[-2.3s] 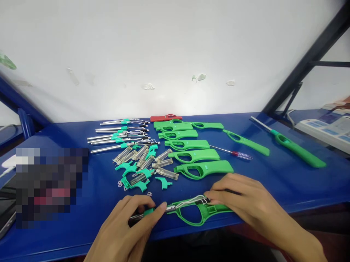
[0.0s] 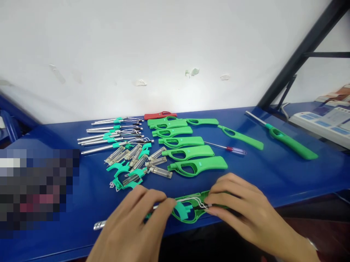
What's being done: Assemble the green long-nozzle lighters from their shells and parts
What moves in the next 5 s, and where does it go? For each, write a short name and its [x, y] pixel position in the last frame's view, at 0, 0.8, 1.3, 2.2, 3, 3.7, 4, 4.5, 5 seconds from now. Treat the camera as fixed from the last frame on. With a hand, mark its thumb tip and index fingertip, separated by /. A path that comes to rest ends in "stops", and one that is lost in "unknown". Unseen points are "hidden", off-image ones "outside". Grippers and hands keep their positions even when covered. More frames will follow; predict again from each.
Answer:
metal nozzle with teal collar and wires: [149, 214] [130, 217] [129, 216] [129, 217] [126, 221] [161, 210] [154, 213] [147, 215] [146, 215]
teal plastic trigger: [183, 210] [193, 207] stops
left hand: [152, 208]/[173, 200] [170, 211]/[185, 204] [162, 214]/[185, 198] [165, 212]/[186, 199] [167, 212]/[186, 200] [170, 212]/[184, 198] [169, 213]/[179, 198] [154, 217]/[168, 204] [144, 218]/[167, 206]

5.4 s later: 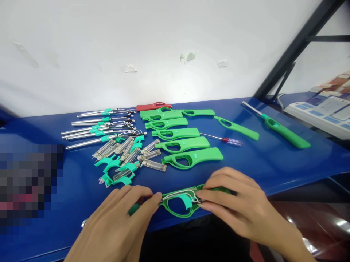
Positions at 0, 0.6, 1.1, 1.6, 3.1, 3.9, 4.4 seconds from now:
metal nozzle with teal collar and wires: [139, 207] [143, 205] [141, 206] [130, 212] stops
clear gas tank: [155, 166] [155, 166] [155, 166] [155, 166] [157, 166] [187, 146] [177, 151]
small metal valve lever: [134, 188] [134, 188] [134, 188] [134, 188] hidden [144, 142] [158, 145]
left hand: [133, 210]/[161, 196] [135, 213]/[169, 200] [135, 211]/[167, 197] [113, 178]/[119, 164] [128, 183]/[135, 186] [137, 143]/[144, 147] [146, 146]/[156, 148]
right hand: [204, 202]/[198, 197] [205, 204]/[201, 202] [207, 200]/[200, 201] [210, 193]/[201, 181] [164, 162]/[161, 164] [189, 151]/[186, 148] [181, 156]/[170, 154]

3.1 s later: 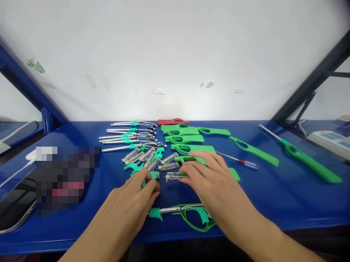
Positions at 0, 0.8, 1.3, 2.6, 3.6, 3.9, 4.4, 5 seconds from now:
clear gas tank: [176, 176] [207, 162] [199, 165] [204, 163] [204, 173] [223, 167] [238, 193] [238, 196]
small metal valve lever: hidden [177, 154] [190, 158] [189, 158] [185, 165] [200, 162] [218, 189] [220, 193]
left hand: [150, 188]/[154, 192] [170, 154]/[175, 158] [178, 157]/[187, 161] [175, 158]/[183, 164] [170, 165]/[164, 191] [184, 163]/[188, 173] [201, 200]/[209, 205] [198, 198]/[203, 207]
right hand: [184, 174]/[181, 175] [210, 166]/[208, 164] [205, 170]/[195, 167] [207, 167]/[203, 159] [201, 179]/[198, 167] [219, 169]/[216, 162] [237, 195]/[230, 190] [238, 197]/[231, 191]

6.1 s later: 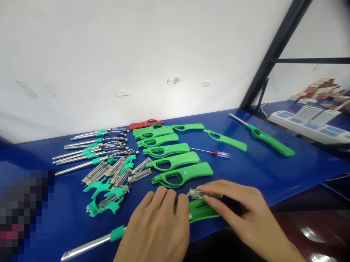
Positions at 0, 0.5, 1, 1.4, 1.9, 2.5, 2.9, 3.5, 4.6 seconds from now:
clear gas tank: [206, 194] [206, 198] [191, 215] [195, 203] [197, 208] [195, 209] [197, 207] [196, 210] [196, 210]
small metal valve lever: [189, 194] [188, 197] [177, 214] [180, 204] [182, 209] stops
left hand: [168, 211]/[181, 212] [167, 209]/[183, 196] [164, 212]/[180, 201] [166, 214]/[180, 204] [168, 215]/[181, 208] [166, 215]/[180, 209] [167, 213]/[178, 208] [167, 214]/[179, 212] [168, 214]/[180, 218]
right hand: [206, 197]/[197, 193] [205, 203]/[199, 200] [198, 218]/[188, 217] [200, 207]/[191, 208] [201, 210]/[192, 210] [200, 211]/[187, 209] [201, 209]/[191, 207] [201, 212]/[190, 212] [204, 214]/[192, 216]

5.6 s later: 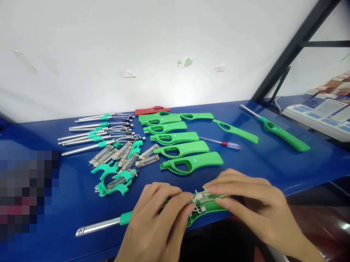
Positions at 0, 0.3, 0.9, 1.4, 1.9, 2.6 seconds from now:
left hand: [181, 203]/[194, 200] [178, 201]/[192, 201] [181, 203]/[194, 204] [186, 208]/[195, 199] stops
right hand: [215, 200]/[207, 197] [216, 200]/[208, 199] [215, 202]/[206, 200] [215, 197]/[205, 194] [216, 198]/[204, 199] [219, 194]/[202, 194]

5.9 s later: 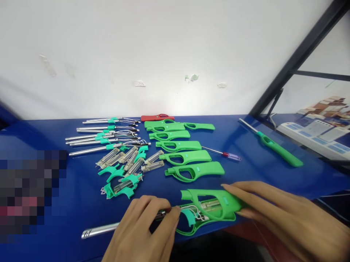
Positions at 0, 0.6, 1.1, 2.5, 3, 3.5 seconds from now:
green lower shell half: [205, 217] [205, 217] [199, 224] [197, 223] [202, 224] [203, 228]
metal nozzle with teal collar and wires: [118, 226] [148, 219] [147, 218] hidden [106, 218] [97, 229]
teal plastic trigger: [189, 216] [189, 216] [189, 216] [190, 220] [194, 222] [195, 228]
green upper shell half: [218, 202] [213, 212] [201, 214] [196, 216] [202, 219] [203, 225]
left hand: [165, 216]/[180, 212] [162, 213]/[176, 211] [159, 222]/[174, 204] unknown
right hand: [252, 211]/[221, 187] [246, 216]/[217, 196] [224, 216]/[201, 199] [218, 219]/[199, 201] [205, 233]/[195, 205] [213, 240]/[198, 209]

